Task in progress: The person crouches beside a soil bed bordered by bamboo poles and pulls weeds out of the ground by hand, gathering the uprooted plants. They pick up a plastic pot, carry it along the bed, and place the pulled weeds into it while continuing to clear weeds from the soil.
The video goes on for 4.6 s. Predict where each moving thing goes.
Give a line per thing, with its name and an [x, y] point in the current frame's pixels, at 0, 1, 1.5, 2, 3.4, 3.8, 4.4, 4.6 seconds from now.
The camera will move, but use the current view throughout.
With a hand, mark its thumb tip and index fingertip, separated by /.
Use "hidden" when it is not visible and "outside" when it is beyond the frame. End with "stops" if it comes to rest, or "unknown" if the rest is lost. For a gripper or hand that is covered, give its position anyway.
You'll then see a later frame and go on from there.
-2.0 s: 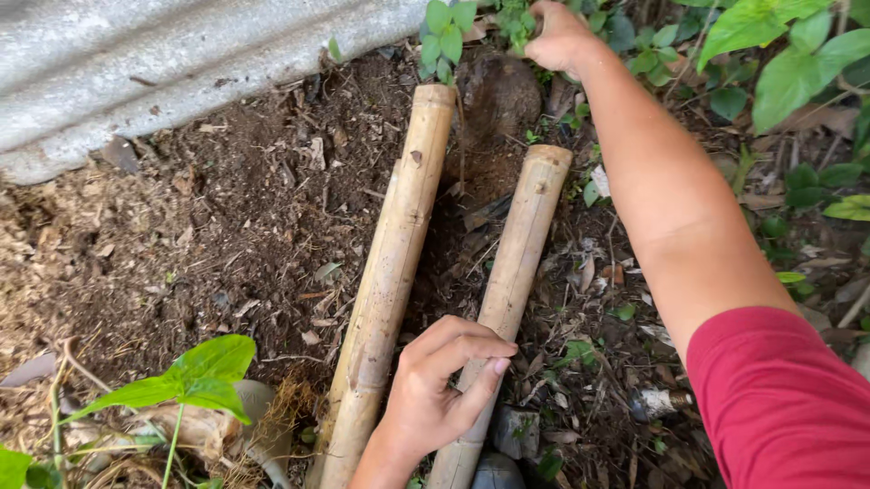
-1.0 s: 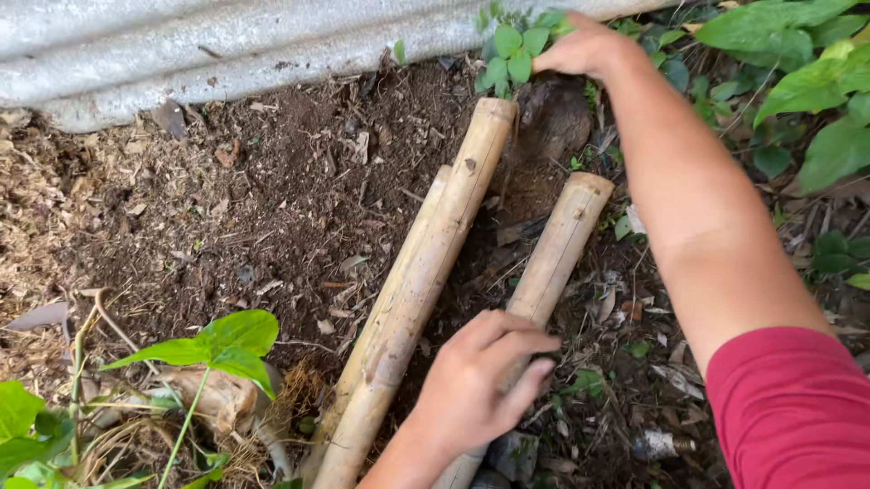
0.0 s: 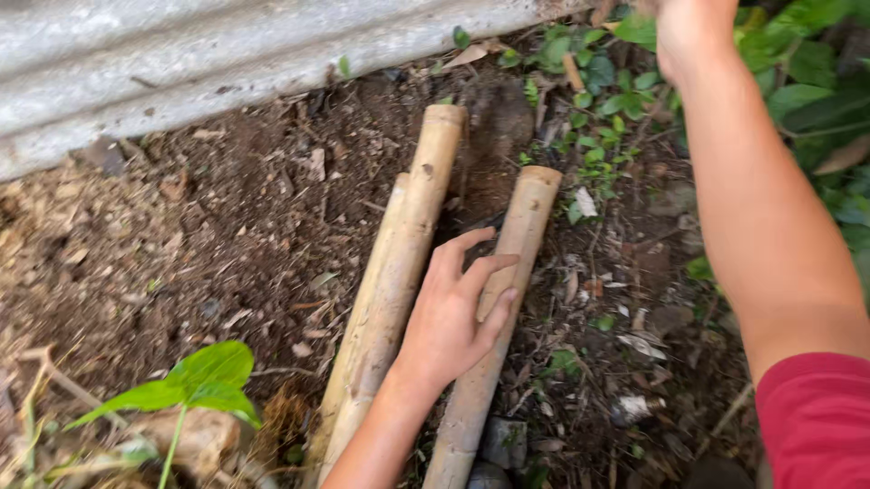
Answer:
bunch of leafy green weeds: [636, 27] [617, 122] [537, 114] [662, 187] [565, 147] [561, 147] [645, 198] [608, 153]
left hand: [514, 295]/[512, 258] [523, 314]/[533, 289] [519, 341]/[524, 323] [504, 333]/[511, 322] [569, 324]/[571, 303] [579, 347]/[582, 334] [510, 352]/[516, 340] [517, 357]/[522, 344]
right hand: [643, 55]/[652, 23] [629, 106]/[654, 82] [560, 142]/[557, 116] [705, 202]/[699, 189] [597, 171]/[595, 155] [598, 172]/[585, 167] [681, 190]/[679, 177] [649, 150]/[650, 133]

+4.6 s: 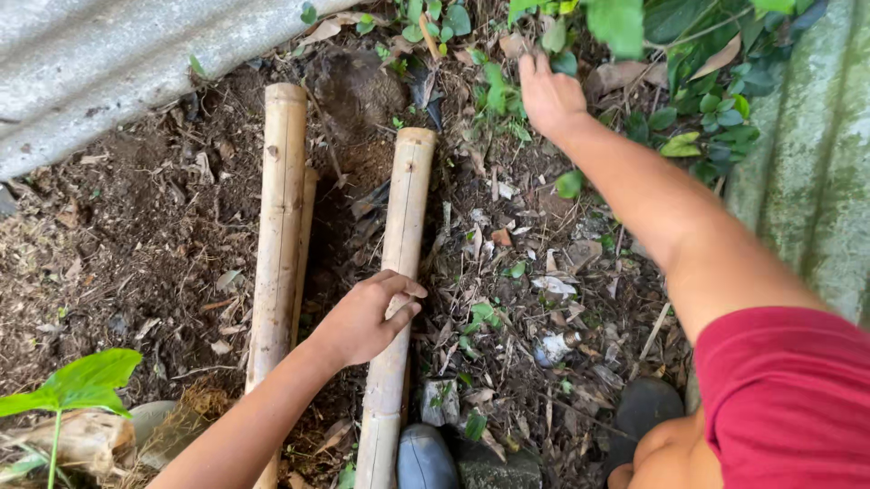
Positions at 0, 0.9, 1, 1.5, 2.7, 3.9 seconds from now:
bunch of leafy green weeds: [499, 98] [512, 215] [503, 167] [461, 173] [492, 228] [437, 241]
left hand: [410, 309]/[417, 296] [402, 325]/[410, 311] [400, 325]/[408, 311] [387, 318]/[396, 305] [521, 231]/[505, 233] [453, 252]/[440, 262]
right hand: [536, 87]/[533, 70] [557, 192]/[537, 185] [538, 150]/[516, 134] [512, 163]/[496, 160] [499, 280]/[503, 239] unknown

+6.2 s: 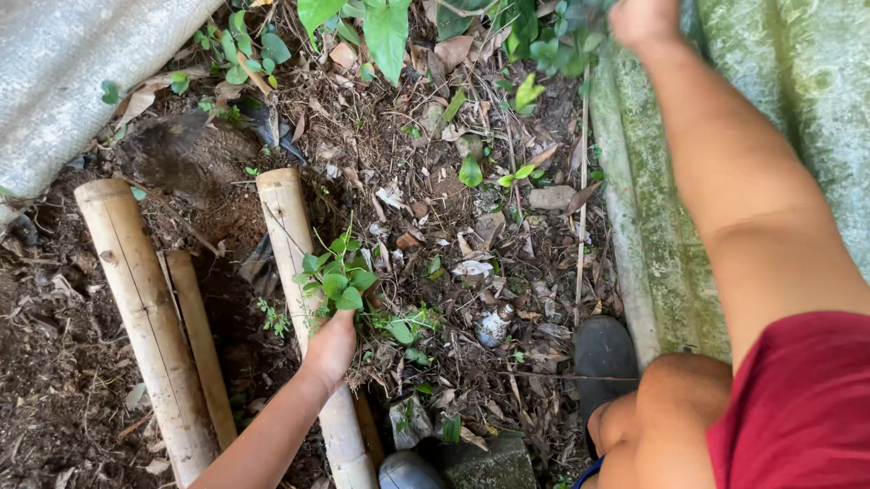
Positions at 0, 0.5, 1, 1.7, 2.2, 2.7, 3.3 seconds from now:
bunch of leafy green weeds: [343, 283] [337, 285] [383, 256] [397, 233] [398, 243] [387, 254] [366, 266]
left hand: [351, 295]/[351, 299] [348, 295]/[351, 303] [399, 263]/[404, 259] [412, 245]/[427, 246] [411, 252]/[423, 249] [396, 267]/[405, 263] [379, 278]/[384, 277]

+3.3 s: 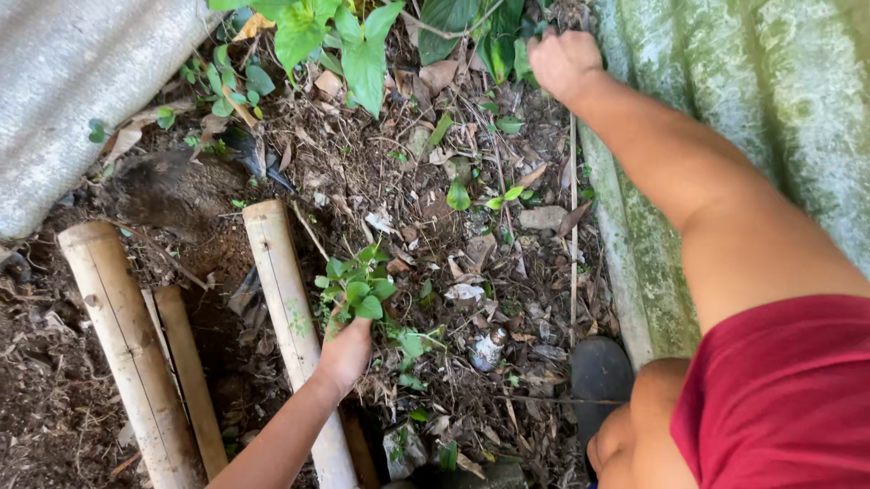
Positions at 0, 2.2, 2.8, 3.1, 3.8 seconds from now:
bunch of leafy green weeds: [357, 291] [353, 296] [340, 260] [309, 236] [233, 325]
left hand: [370, 303]/[376, 301] [365, 307]/[364, 306] [360, 264]/[365, 257] [349, 228]/[342, 207] [268, 302]/[282, 284]

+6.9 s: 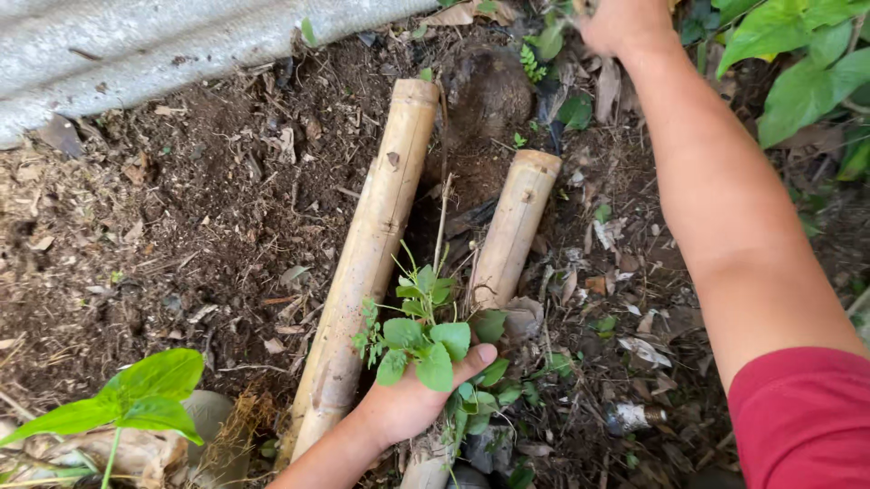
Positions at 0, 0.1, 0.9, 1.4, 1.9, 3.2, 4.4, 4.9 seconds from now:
bunch of leafy green weeds: [428, 342] [436, 344] [431, 313] outside outside outside outside outside
pale gray plastic pot: [163, 455] [163, 455] [163, 455] hidden hidden outside outside outside
left hand: [491, 352]/[480, 363] [499, 358]/[478, 371] [488, 320]/[491, 292] outside outside outside outside outside
right hand: [574, 28]/[596, 14] [593, 64]/[616, 52] [715, 86]/[714, 74] outside outside outside/[694, 470] outside outside

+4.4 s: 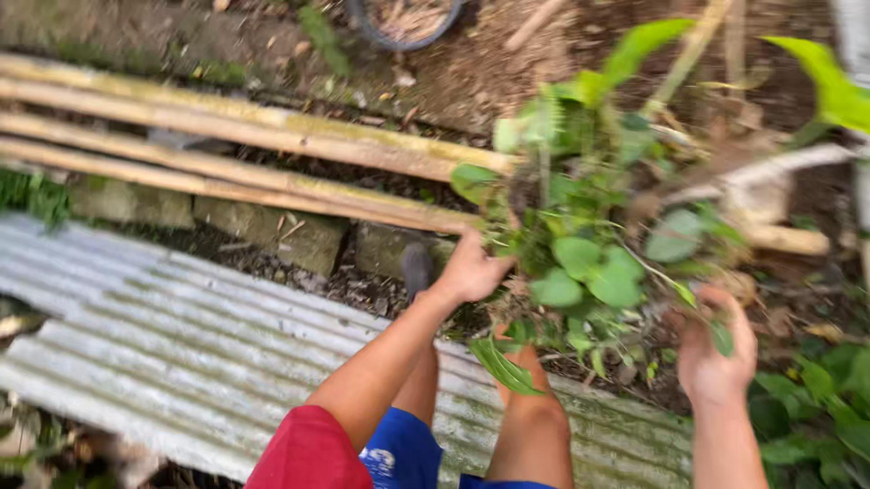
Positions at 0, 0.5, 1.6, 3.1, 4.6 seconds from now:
bunch of leafy green weeds: [585, 231] [516, 283] [174, 165] outside outside
pale gray plastic pot: [598, 278] [527, 322] [241, 190] outside outside
left hand: [514, 256]/[514, 236] [449, 291]/[452, 272] [141, 207]/[146, 195] outside outside
right hand: [720, 313]/[710, 294] [626, 345]/[618, 345] [296, 154]/[297, 147] outside outside

